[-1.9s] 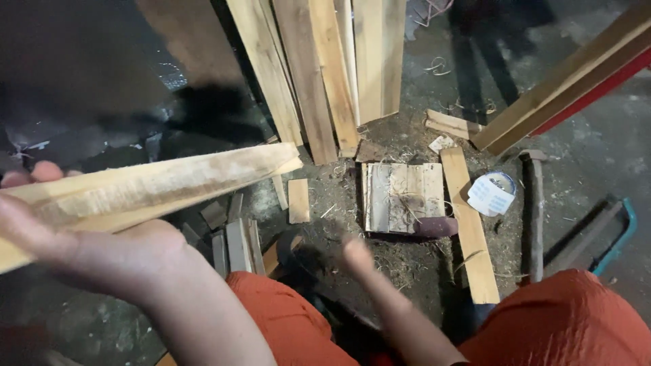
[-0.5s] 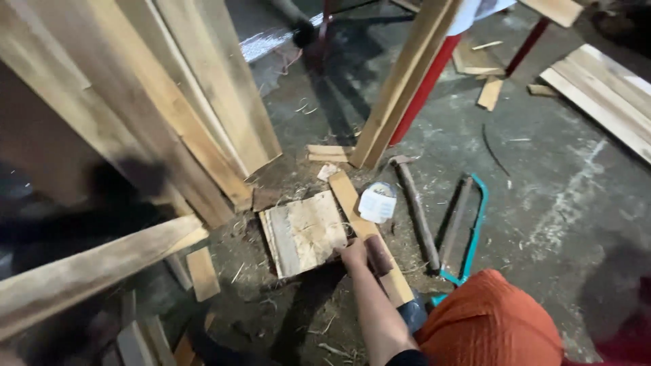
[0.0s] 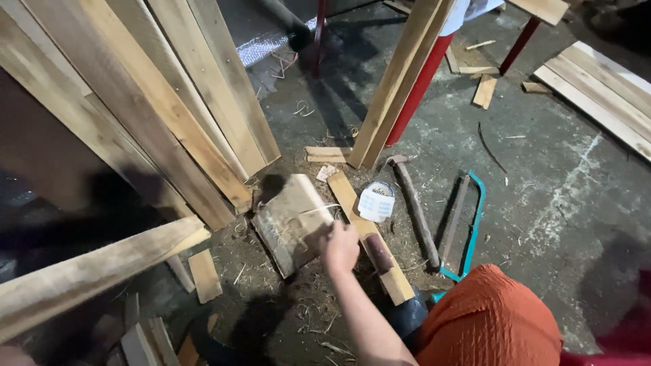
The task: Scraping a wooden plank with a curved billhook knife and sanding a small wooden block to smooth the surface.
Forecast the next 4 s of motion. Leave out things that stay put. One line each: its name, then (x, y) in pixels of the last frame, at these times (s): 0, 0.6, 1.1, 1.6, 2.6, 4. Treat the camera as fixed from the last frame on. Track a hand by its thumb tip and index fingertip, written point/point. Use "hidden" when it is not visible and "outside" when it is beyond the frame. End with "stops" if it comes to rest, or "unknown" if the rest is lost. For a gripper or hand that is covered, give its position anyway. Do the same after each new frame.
tapered pale wooden plank: (31, 301) outside outside outside (209, 222) (197, 238)
square slatted wooden block: (293, 224) (259, 233) (262, 228) (246, 266) (276, 254) (273, 267)
right hand: (321, 241)/(331, 230) (281, 256)/(289, 214) (285, 253)/(298, 213) (289, 273)/(287, 253) (306, 256)/(295, 248) (332, 275)/(334, 274)

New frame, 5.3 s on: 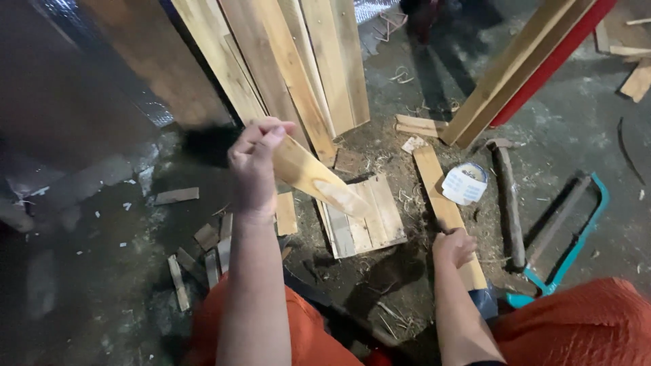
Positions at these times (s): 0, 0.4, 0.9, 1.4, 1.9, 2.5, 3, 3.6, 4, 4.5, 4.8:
tapered pale wooden plank: (310, 176) (308, 179) (319, 187) (328, 187) (337, 189) (335, 187) (333, 188) (329, 180) (321, 162) (319, 188) (326, 173)
folded maroon sandpaper: (451, 234) (355, 155) (369, 179) (341, 158) (358, 149) (351, 158) (356, 156) (344, 168) (346, 180) (363, 173) (362, 187)
left hand: (282, 128)/(291, 127) (287, 129)/(294, 128) (300, 133)/(306, 131) (325, 142)/(324, 134) (334, 145)/(337, 139) (336, 146)/(338, 140) (328, 142)/(330, 134) (324, 135)/(337, 125) (340, 146)/(330, 131) (315, 153)/(312, 135) (337, 161)/(333, 139)
right hand: (443, 226)/(448, 234) (358, 175)/(362, 153) (370, 199)/(366, 159) (337, 180)/(337, 171) (360, 165)/(359, 167) (352, 174)/(352, 176) (355, 177)/(356, 173) (333, 190)/(344, 183) (331, 194)/(335, 196) (345, 192)/(350, 190) (336, 199)/(346, 199)

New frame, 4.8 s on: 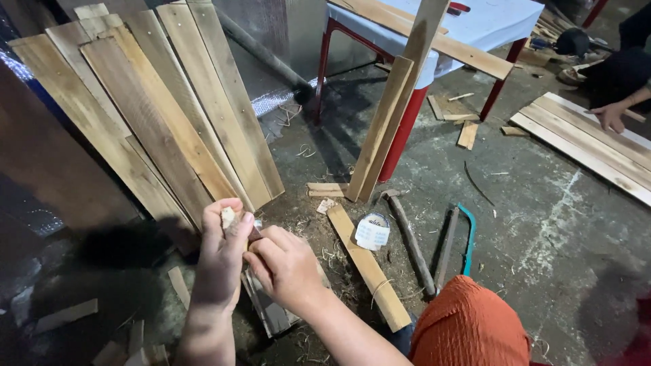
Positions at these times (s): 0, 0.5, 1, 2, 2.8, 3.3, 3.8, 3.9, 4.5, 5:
tapered pale wooden plank: (238, 234) (252, 248) (251, 243) (242, 234) (249, 236) (256, 230) (254, 237) (254, 237) (258, 233) (261, 230)
folded maroon sandpaper: (254, 234) (295, 204) (270, 203) (289, 204) (278, 210) (278, 191) (269, 192) (272, 191) (285, 191) (282, 196)
left hand: (246, 221)/(241, 204) (232, 216)/(227, 200) (245, 217)/(247, 206) (214, 201)/(222, 179) (224, 206)/(237, 202) (242, 207)/(258, 203) (233, 207)/(248, 201) (236, 207)/(252, 199) (245, 203)/(257, 191) (255, 205)/(262, 192)
right hand: (247, 253)/(255, 252) (285, 225)/(290, 221) (260, 234)/(263, 221) (286, 218)/(287, 226) (266, 239)/(269, 227) (241, 240)/(273, 213) (267, 218)/(261, 213) (261, 222)/(263, 211) (272, 212)/(273, 205) (265, 215)/(270, 213)

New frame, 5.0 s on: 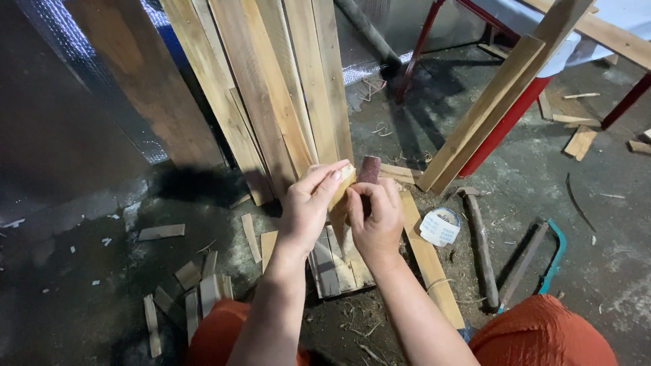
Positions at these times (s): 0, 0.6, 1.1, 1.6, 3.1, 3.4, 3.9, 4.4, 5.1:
tapered pale wooden plank: (342, 201) (332, 203) (326, 202) (321, 207) (325, 193) (329, 193) (317, 200) (311, 204) (313, 207)
folded maroon sandpaper: (369, 171) (386, 168) (356, 179) (361, 185) (344, 190) (347, 187) (379, 181) (350, 196) (346, 198)
left hand: (341, 175)/(349, 163) (319, 167)/(327, 157) (312, 164)/(326, 165) (294, 160)/(311, 168) (322, 162)/(316, 157) (326, 165)/(321, 159) (285, 157)/(296, 164) (270, 154)/(286, 164) (273, 157)/(285, 168)
right hand: (348, 187)/(353, 186) (368, 185)/(374, 185) (338, 201)/(344, 195) (356, 196)/(360, 205) (328, 209)/(336, 210) (337, 206)/(341, 209) (373, 191)/(376, 197) (343, 224)/(343, 214) (342, 218)/(347, 216)

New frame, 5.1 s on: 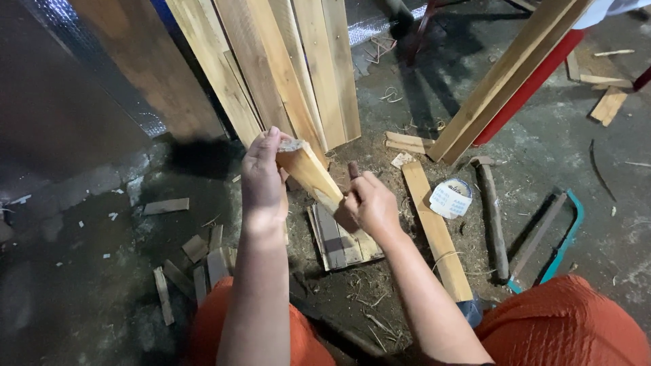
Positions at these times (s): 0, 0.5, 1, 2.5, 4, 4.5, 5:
folded maroon sandpaper: (354, 172) (352, 178) (372, 167) (382, 174) (352, 184) (359, 182) (392, 175)
left hand: (272, 130)/(286, 141) (273, 131)/(285, 143) (266, 131)/(279, 141) (257, 130)/(270, 135) (267, 128)/(279, 139) (268, 130)/(281, 139) (288, 133)/(287, 134)
right hand: (350, 193)/(354, 191) (347, 201)/(349, 197) (365, 188)/(368, 186) (371, 192)/(377, 189) (347, 205)/(347, 203) (350, 201)/(351, 201) (389, 182)/(390, 189)

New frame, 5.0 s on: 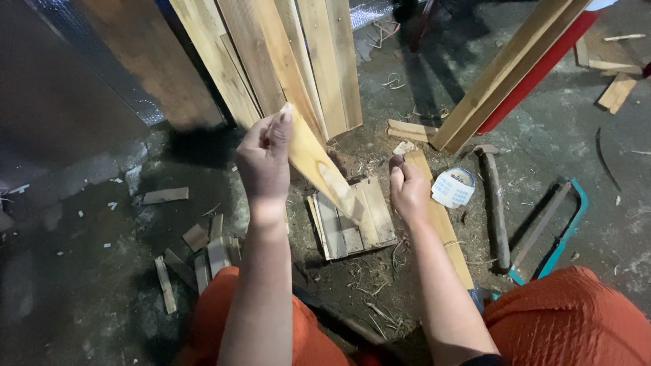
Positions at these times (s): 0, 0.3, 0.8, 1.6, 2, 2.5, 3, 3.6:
folded maroon sandpaper: (396, 163) (397, 161) (342, 167) (352, 180) (366, 174) (382, 166) (370, 171) (370, 168)
left hand: (289, 117)/(288, 120) (282, 115)/(276, 107) (295, 117)/(275, 106) (325, 128)/(272, 99) (330, 133)/(292, 119) (325, 125)/(282, 124) (314, 126)/(261, 130) (321, 129)/(275, 120)
right hand: (393, 170)/(394, 177) (376, 179)/(383, 179) (329, 193)/(336, 191) (341, 200)/(351, 201) (360, 199)/(365, 195) (380, 188)/(385, 153) (373, 190)/(372, 180) (355, 193)/(354, 187)

